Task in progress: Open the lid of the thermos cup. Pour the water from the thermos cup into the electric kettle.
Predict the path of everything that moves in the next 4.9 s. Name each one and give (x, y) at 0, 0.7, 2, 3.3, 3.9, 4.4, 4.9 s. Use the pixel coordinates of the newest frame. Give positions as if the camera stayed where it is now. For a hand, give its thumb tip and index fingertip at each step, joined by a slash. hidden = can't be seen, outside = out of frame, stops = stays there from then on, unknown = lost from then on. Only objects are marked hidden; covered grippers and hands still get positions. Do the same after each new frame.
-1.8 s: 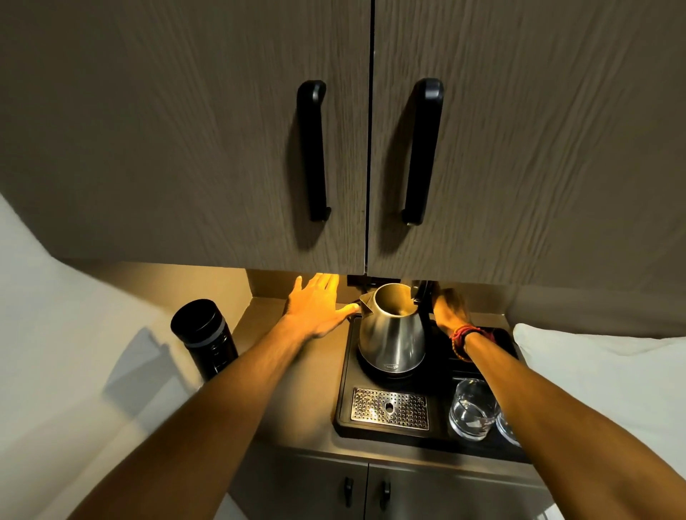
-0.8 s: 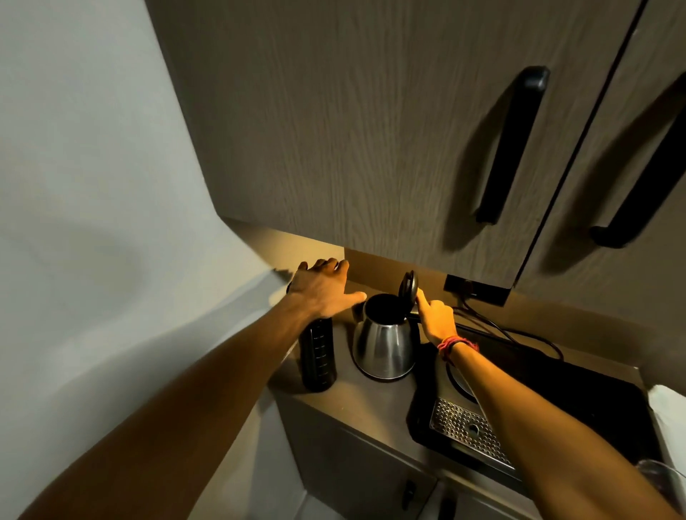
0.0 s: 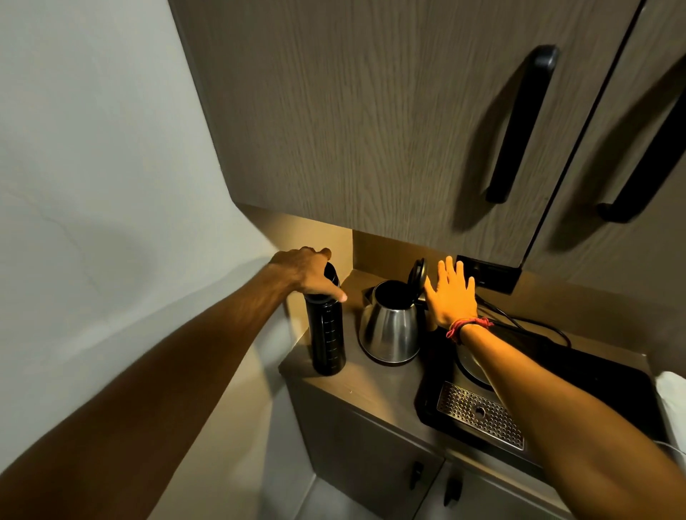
tall black thermos cup: (326, 327) (326, 327) (323, 324) (348, 315) (341, 308) (340, 306) (339, 302)
round black thermos lid: (320, 274) (387, 371) (385, 381) stops
left hand: (343, 294)/(322, 266) (389, 389)/(389, 352) (349, 313)/(320, 286) (387, 308)/(369, 278) (377, 311)/(360, 279) stops

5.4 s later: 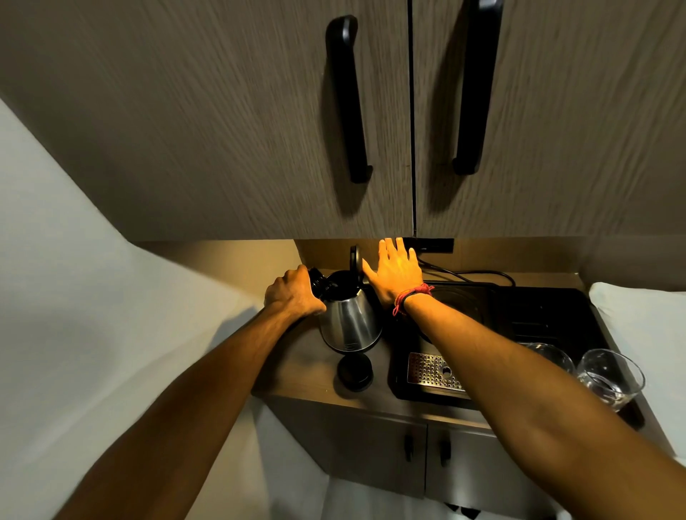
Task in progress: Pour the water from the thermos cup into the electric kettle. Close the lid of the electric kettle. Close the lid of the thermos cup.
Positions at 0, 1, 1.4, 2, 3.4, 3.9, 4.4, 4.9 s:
stainless steel electric kettle: (348, 314) (348, 314) (348, 314) (346, 314) (342, 320) (316, 326) stops
tall black thermos cup: (282, 307) (272, 306) (299, 323) (287, 324) stops
round black thermos lid: (355, 370) (355, 370) (355, 370) (355, 370) (355, 370) (356, 365) (356, 361) (273, 274)
left hand: (320, 311)/(304, 280) (321, 308)/(306, 279) (334, 295)/(306, 273) (303, 302)/(266, 288) (340, 320)/(328, 270) (355, 359)/(344, 333) (363, 376)/(348, 342) (287, 292)/(260, 257)
right hand: (363, 260)/(386, 241) (363, 259)/(386, 241) (363, 260)/(384, 242) (344, 267)/(363, 255) (346, 288)/(347, 266) (358, 349)/(357, 320) (368, 359)/(359, 331) (291, 316)/(305, 274)

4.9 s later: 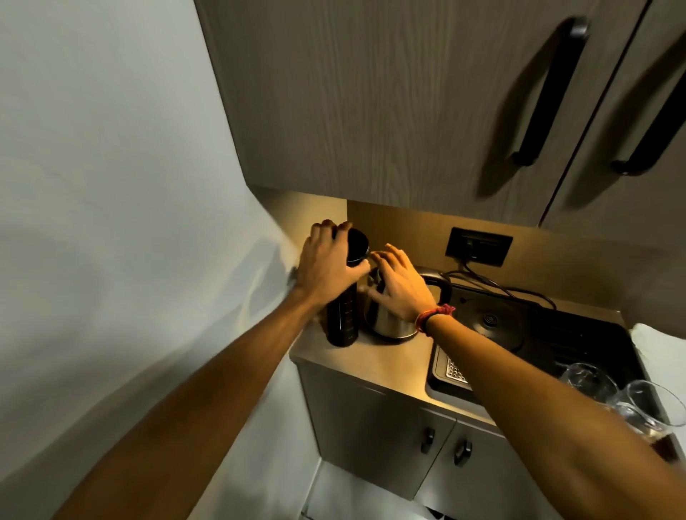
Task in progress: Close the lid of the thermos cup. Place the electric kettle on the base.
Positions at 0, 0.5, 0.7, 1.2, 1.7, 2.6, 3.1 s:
stainless steel electric kettle: (392, 311) (392, 311) (392, 311) (392, 311) (407, 295) (508, 288) (521, 300)
round black thermos lid: (350, 246) (340, 248) (340, 249) (335, 251) stops
left hand: (367, 263)/(346, 227) (350, 262)/(342, 231) (345, 266)/(347, 232) (407, 270)/(417, 225) (412, 304)/(397, 256) (514, 297)/(491, 255) (535, 306)/(512, 260)
right hand: (361, 287)/(375, 253) (337, 289)/(354, 260) (340, 292)/(356, 258) (392, 285)/(400, 252) (435, 287)/(429, 269) (536, 278)/(531, 263) (558, 292)/(549, 274)

